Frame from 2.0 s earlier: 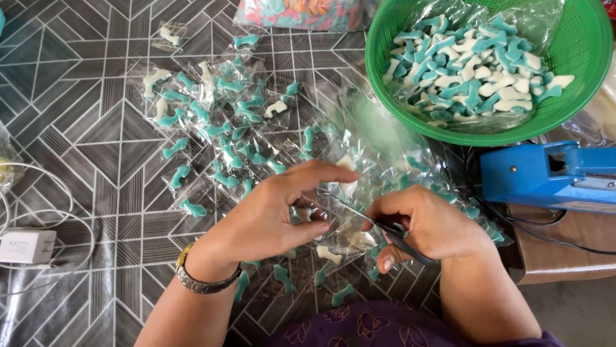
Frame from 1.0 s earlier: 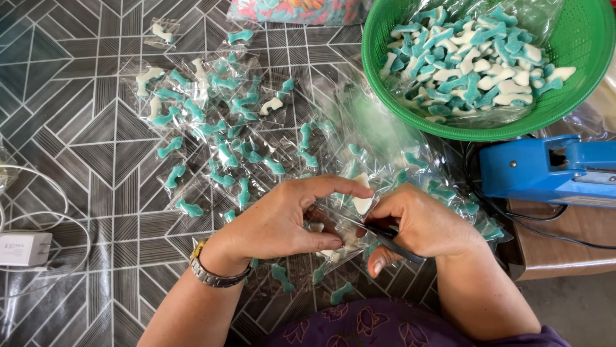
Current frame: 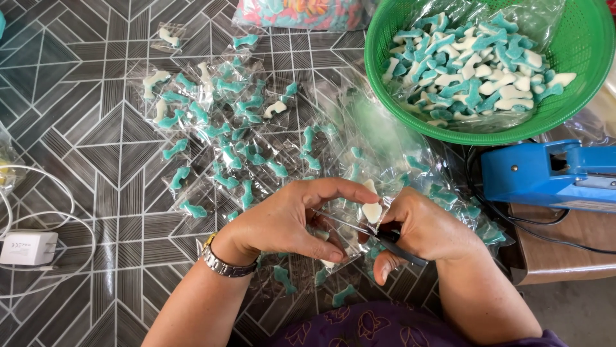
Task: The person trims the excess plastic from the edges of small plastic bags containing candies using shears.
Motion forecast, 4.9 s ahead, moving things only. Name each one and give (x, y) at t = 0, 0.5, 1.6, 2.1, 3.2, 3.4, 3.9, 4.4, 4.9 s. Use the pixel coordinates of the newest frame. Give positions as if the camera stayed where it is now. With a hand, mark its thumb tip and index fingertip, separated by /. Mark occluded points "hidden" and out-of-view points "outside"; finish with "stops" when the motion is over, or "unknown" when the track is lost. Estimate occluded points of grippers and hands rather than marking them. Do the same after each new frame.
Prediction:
black-handled scissors: (379, 239) (401, 219) (407, 225) (391, 231) (385, 233) (384, 233) (383, 235) (401, 208) (385, 207)
small clear bag with white candy: (370, 205) (288, 131) (338, 171) (359, 191) (368, 198) (370, 199) (372, 202) (231, 115) (234, 123)
left hand: (346, 256)/(376, 201) (287, 184)/(282, 120) (325, 202)/(347, 161) (340, 221)/(367, 183) (353, 231)/(377, 196) (357, 234)/(377, 197) (356, 243)/(377, 196) (255, 145)/(256, 140) (338, 223)/(340, 207)
right hand: (373, 277)/(403, 249) (393, 256)/(370, 214) (389, 262)/(377, 205) (384, 275)/(376, 239) (374, 274)/(375, 246) (370, 274)/(390, 253) (375, 279)/(374, 251) (386, 250)/(381, 213) (348, 233)/(357, 185)

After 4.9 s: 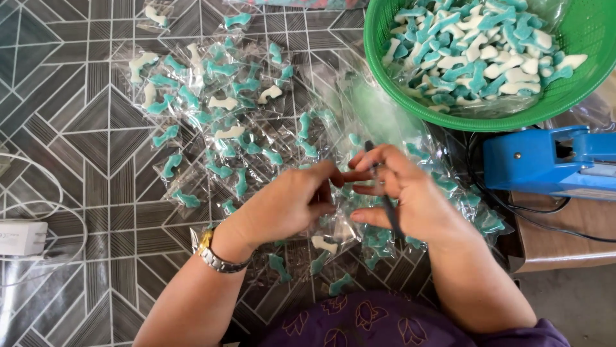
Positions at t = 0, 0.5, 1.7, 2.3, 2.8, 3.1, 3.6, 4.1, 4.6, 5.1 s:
black-handled scissors: (383, 193) (375, 186) (394, 200) (379, 237) (383, 238) (381, 236) (373, 242) (366, 248) (373, 243) (372, 213)
small clear bag with teal candy: hidden hidden hidden (284, 130) (346, 192) (350, 194) (357, 213) (349, 223) (234, 140) (234, 137)
left hand: (335, 209)/(336, 193) (327, 171)/(332, 166) (306, 149)/(290, 119) (274, 148)/(289, 159) (321, 238)/(339, 195) (327, 238)/(345, 196) (339, 252)/(354, 209) (334, 268)/(343, 219) (245, 192)/(211, 133) (349, 256)/(323, 199)
right hand: (345, 220)/(354, 170) (349, 209)/(359, 165) (366, 224)/(378, 181) (354, 273)/(355, 225) (374, 287)/(366, 245) (372, 280)/(368, 245) (367, 284)/(361, 250) (359, 293)/(351, 260) (356, 293)/(345, 238) (340, 227)/(366, 185)

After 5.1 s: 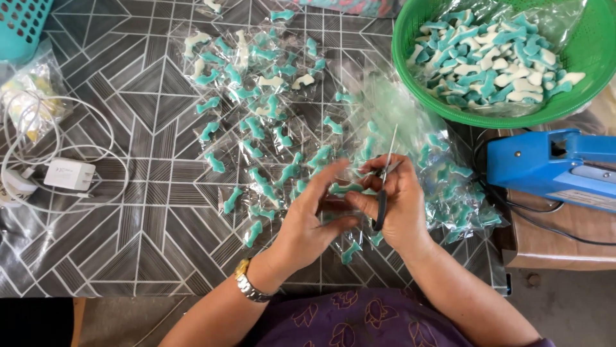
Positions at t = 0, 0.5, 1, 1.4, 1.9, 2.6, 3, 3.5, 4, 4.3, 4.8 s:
black-handled scissors: (383, 188) (387, 244) (382, 245) (378, 247) (375, 252) (389, 240) (378, 247) (384, 243) (385, 242) (381, 244) (376, 240)
small clear bag with teal candy: (272, 106) (272, 106) (272, 106) (272, 106) (272, 106) (271, 106) (283, 99) stops
small clear bag with teal candy: (345, 189) (340, 189) (356, 202) (357, 210) (359, 221) (305, 100) stops
small clear bag with teal candy: hidden hidden hidden hidden hidden hidden (277, 136) (348, 157) (362, 193) (365, 190) (369, 195)
left hand: (360, 219)/(344, 164) (321, 220)/(344, 180) (341, 232)/(366, 196) (349, 241)/(369, 206) (352, 254)/(371, 212) (274, 154)/(268, 142) (269, 136)/(263, 137) (323, 182)/(347, 167) (340, 218)/(368, 186) (343, 219)/(369, 183) (349, 224)/(372, 186)
right hand: (354, 197)/(380, 164) (376, 281)/(373, 246) (380, 280)/(372, 254) (375, 283)/(370, 259) (366, 283)/(369, 268) (381, 276)/(376, 250) (370, 281)/(362, 254) (379, 270)/(357, 237) (379, 269)/(365, 246) (373, 271)/(360, 248) (372, 268)/(359, 246)

